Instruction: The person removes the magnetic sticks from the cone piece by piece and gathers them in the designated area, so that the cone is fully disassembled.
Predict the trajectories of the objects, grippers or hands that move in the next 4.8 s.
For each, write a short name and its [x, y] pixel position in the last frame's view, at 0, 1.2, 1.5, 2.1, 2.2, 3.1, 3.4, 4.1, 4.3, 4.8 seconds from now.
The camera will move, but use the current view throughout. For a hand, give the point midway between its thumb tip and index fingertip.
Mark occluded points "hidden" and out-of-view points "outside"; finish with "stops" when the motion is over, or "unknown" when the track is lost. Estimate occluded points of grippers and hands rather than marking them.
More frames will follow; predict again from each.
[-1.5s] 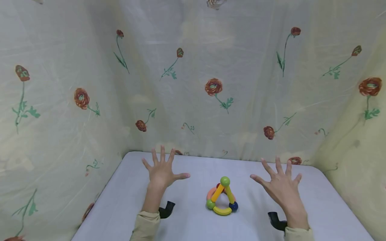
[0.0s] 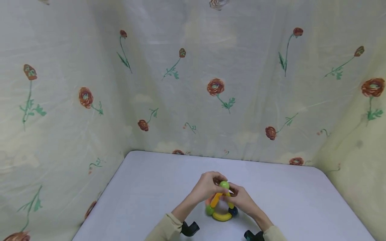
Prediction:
green magnetic ball: [224, 186] [223, 186] [223, 186] [217, 175] [207, 169] [186, 174] stops
left hand: [230, 182] [227, 180] [228, 180] [218, 168] [210, 164] [192, 168] [191, 164] [219, 191] stops

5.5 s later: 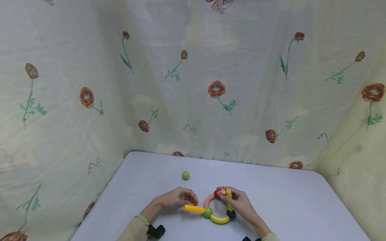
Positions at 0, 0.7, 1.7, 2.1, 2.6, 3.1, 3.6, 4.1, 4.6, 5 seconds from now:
orange straight magnetic stick: [194, 209] [193, 218] [193, 218] [193, 218] [193, 218] [193, 218] [193, 218] [194, 221] [193, 220] [192, 219]
yellow straight magnetic stick: [230, 200] [230, 201] [231, 200] [234, 201] [243, 205] [248, 217] [238, 215] stops
pink straight magnetic stick: [221, 192] [222, 192] [221, 192] [219, 197] [220, 212] stops
left hand: [198, 198] [207, 187] [223, 188] [222, 192] [223, 203] [223, 200] [221, 197] [207, 206] [205, 211] [202, 211]
right hand: [221, 187] [221, 187] [227, 188] [232, 191] [242, 197] [249, 208] [233, 203] [229, 203] stops

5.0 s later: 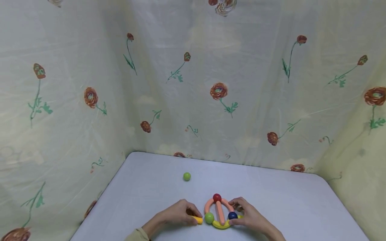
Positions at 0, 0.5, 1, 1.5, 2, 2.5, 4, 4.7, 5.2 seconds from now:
orange straight magnetic stick: [193, 220] [175, 191] stops
pink straight magnetic stick: [220, 213] [220, 213] [220, 213] [219, 212] [220, 212] [219, 209] [209, 203] [182, 199] [184, 201]
left hand: [203, 212] [187, 185] [197, 182] [221, 199] [223, 202] [223, 201] [212, 198] [185, 194] [184, 192]

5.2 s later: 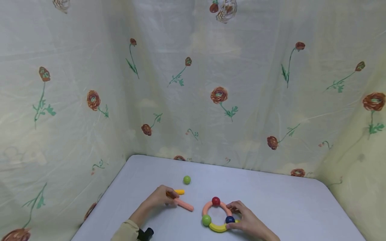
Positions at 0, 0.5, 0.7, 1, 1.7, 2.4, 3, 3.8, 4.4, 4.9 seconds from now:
yellow straight magnetic stick: [238, 221] [238, 221] [238, 221] [242, 222] [251, 223] [263, 204] [268, 205] stops
yellow curved magnetic stick: [218, 229] [218, 229] [218, 229] [218, 229] [218, 229] [218, 229] [219, 228] [229, 225] [229, 224] [231, 221]
green magnetic ball: [206, 220] [206, 220] [206, 220] [206, 220] [206, 220] [206, 220] [206, 221] [219, 231] [220, 229] [224, 231]
blue magnetic ball: [230, 220] [230, 220] [230, 220] [230, 220] [230, 220] [230, 220] [229, 220] [229, 210] [227, 208] [226, 206]
red magnetic ball: [216, 202] [216, 202] [216, 202] [216, 202] [216, 202] [216, 202] [216, 202] [210, 205] [206, 208] [206, 207]
pink curved magnetic stick: [207, 207] [207, 207] [207, 207] [207, 207] [207, 207] [207, 207] [207, 207] [207, 220] stops
pink curved magnetic stick: [226, 208] [226, 208] [226, 208] [226, 208] [226, 208] [226, 208] [225, 207] [218, 205] stops
left hand: [183, 195] [204, 195] [214, 201] [218, 206] [219, 207] [218, 201] [220, 202] [221, 211] [219, 208] [220, 207]
right hand: [226, 209] [227, 209] [229, 210] [236, 215] [248, 215] [254, 196] [232, 210] stops

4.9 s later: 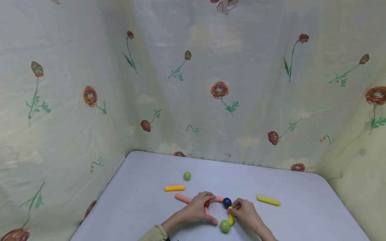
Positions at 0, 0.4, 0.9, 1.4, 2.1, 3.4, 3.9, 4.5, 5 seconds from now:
yellow curved magnetic stick: [232, 217] [233, 217] [232, 217] [233, 217] [233, 217] [239, 219] [266, 224] stops
right hand: [232, 204] [234, 204] [233, 204] [234, 204] [234, 205] [241, 211] [266, 215] [242, 208] [228, 212]

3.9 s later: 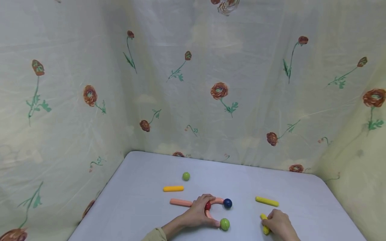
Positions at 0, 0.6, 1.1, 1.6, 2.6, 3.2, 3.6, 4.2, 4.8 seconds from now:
green magnetic ball: [224, 224] [225, 224] [227, 224] [231, 217] [237, 186] [231, 182] stops
red magnetic ball: [207, 206] [207, 205] [206, 207] [208, 211] [208, 210] [208, 210] [207, 210] [209, 211] [224, 226]
pink curved magnetic stick: [211, 218] [212, 219] [212, 220] [220, 223] [218, 224] [218, 223] [218, 224] [215, 222] [234, 219]
pink curved magnetic stick: [217, 200] [217, 201] [217, 200] [216, 202] [215, 202] [216, 202] [216, 202] [216, 202] [216, 215]
left hand: [222, 204] [219, 202] [220, 203] [223, 204] [222, 204] [222, 203] [222, 203] [221, 197] [223, 213]
right hand: [265, 216] [241, 208] [227, 213] [230, 209] [238, 181] [233, 178] [236, 183] [221, 217] [234, 209]

